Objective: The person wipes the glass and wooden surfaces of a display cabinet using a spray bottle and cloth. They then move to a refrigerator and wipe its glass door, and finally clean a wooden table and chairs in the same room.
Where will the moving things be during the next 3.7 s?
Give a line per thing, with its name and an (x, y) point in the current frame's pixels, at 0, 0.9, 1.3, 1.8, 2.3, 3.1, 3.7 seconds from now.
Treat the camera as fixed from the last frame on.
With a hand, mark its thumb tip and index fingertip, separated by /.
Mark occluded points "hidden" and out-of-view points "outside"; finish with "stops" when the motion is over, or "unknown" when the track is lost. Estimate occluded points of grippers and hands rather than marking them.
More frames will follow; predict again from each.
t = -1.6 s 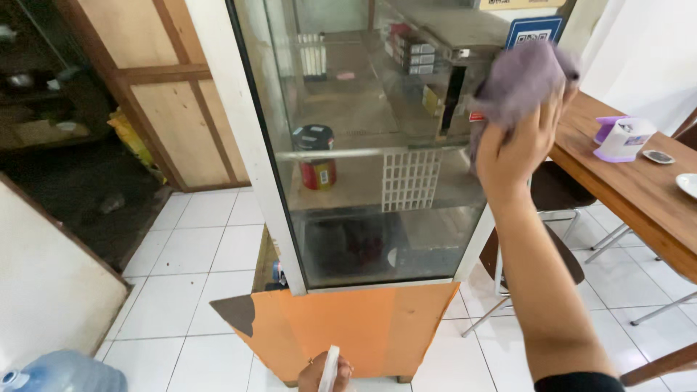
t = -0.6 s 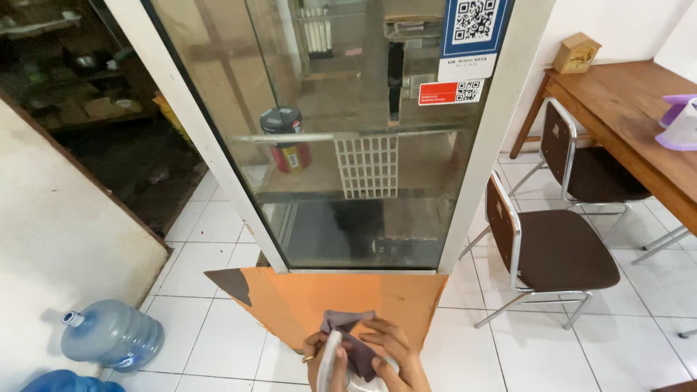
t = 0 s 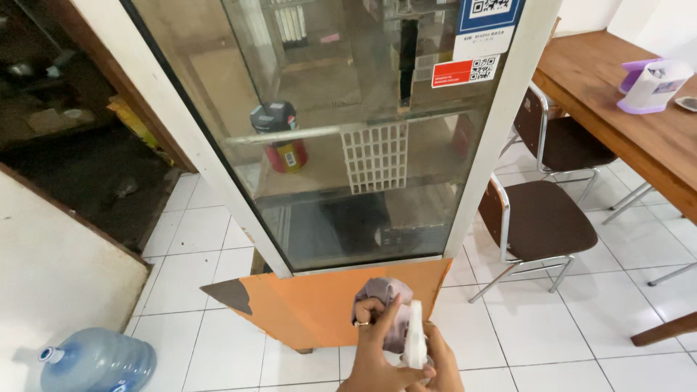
purple cleaning cloth: (387, 305) outside (450, 211) (480, 136) outside (458, 198) hidden
clear spray bottle with white nozzle: (414, 351) (489, 314) (475, 315) (486, 309) (468, 312) (475, 316) (467, 308)
left hand: (427, 367)/(400, 305) outside (449, 235)/(468, 196) (469, 123)/(510, 97) (533, 21)/outside (434, 193)/(440, 162) unknown
right hand: (408, 367)/(412, 325) (472, 319)/(478, 298) (466, 316)/(458, 288) (468, 323)/(473, 286) (464, 317)/(458, 292) (473, 325)/(467, 289) (467, 324)/(458, 291)

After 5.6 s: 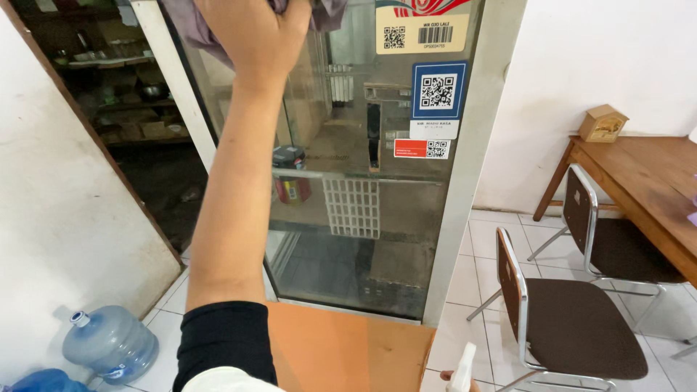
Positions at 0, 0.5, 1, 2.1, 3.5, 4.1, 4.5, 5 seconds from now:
purple cleaning cloth: (256, 16) (479, 19) hidden (308, 157) (376, 255) (468, 234) (436, 278) (436, 337)
clear spray bottle with white nozzle: (461, 375) (454, 362) (457, 373) outside outside outside outside outside
left hand: outside (538, 33)/outside unknown
right hand: (439, 386)/(436, 355) (440, 379)/(437, 352) (440, 384)/(437, 359) outside/(440, 381) outside outside outside outside

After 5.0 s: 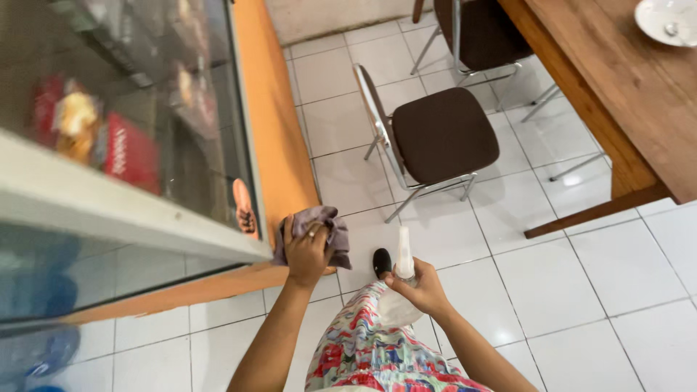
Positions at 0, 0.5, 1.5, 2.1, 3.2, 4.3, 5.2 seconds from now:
purple cleaning cloth: (321, 233) (365, 214) (340, 204) (339, 187) (334, 198) (391, 194) (463, 162)
clear spray bottle with white nozzle: (401, 289) (408, 241) (462, 202) (464, 213) (474, 205) (507, 212) (489, 172)
brown chair with chrome frame: (430, 137) (416, 155) (418, 139) (416, 138) (432, 134) (462, 136) (516, 90)
left hand: (328, 235)/(321, 226) (364, 200)/(350, 184) (336, 189)/(322, 179) (340, 174)/(332, 165) (329, 183)/(328, 175) (387, 180)/(383, 173) (464, 172)/(462, 160)
right hand: (390, 281)/(395, 274) (403, 240)/(404, 233) (454, 191)/(474, 177) (456, 198)/(461, 195) (474, 184)/(482, 185) (525, 191)/(534, 199) (485, 181)/(478, 158)

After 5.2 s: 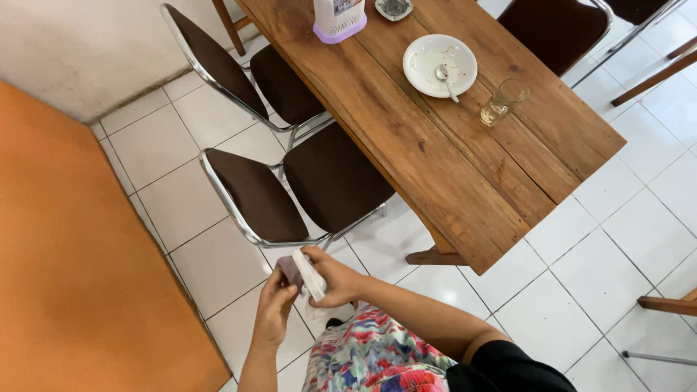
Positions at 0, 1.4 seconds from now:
purple cleaning cloth: (290, 270) (389, 194)
clear spray bottle with white nozzle: (315, 289) (317, 274)
left hand: (291, 290)/(291, 262) (336, 292)/(309, 275)
right hand: (313, 303)/(297, 274) (394, 199)/(388, 183)

